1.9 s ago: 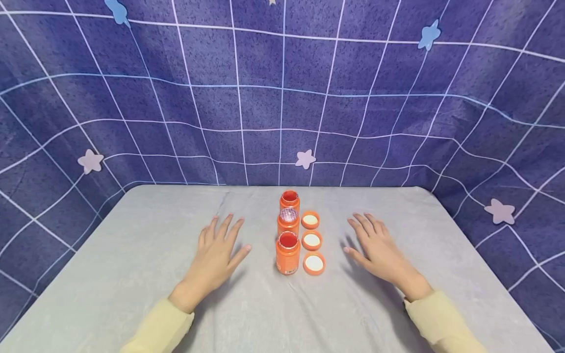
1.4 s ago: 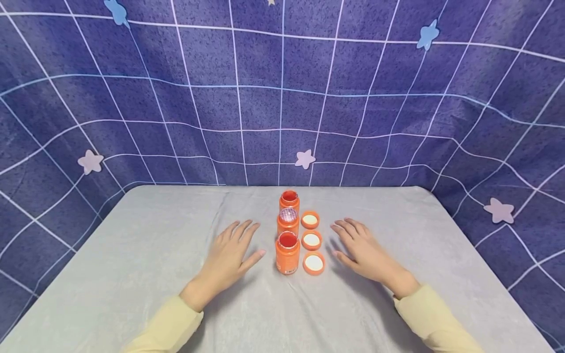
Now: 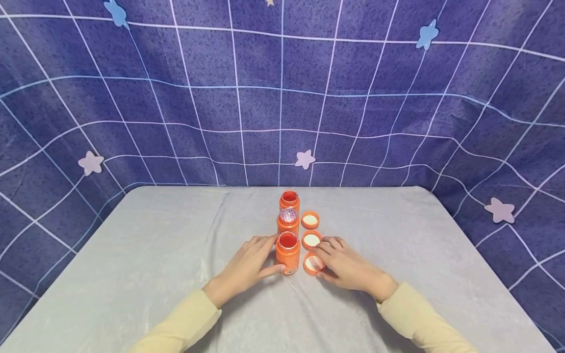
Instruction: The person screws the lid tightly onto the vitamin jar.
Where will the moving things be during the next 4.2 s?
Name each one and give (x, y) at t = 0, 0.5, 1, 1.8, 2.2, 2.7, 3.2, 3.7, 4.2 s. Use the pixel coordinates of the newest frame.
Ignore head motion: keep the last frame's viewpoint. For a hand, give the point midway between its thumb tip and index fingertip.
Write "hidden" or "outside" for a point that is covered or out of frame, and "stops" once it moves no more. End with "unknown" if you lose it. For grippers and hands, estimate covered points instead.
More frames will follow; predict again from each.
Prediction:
orange jar lid with white liner: (313, 264) (314, 264) (315, 262) (318, 250) (320, 239) (316, 233) (309, 233) (307, 233) (304, 233)
right hand: (307, 262) (307, 263) (309, 261) (312, 249) (314, 239) (309, 233) (301, 233) stops

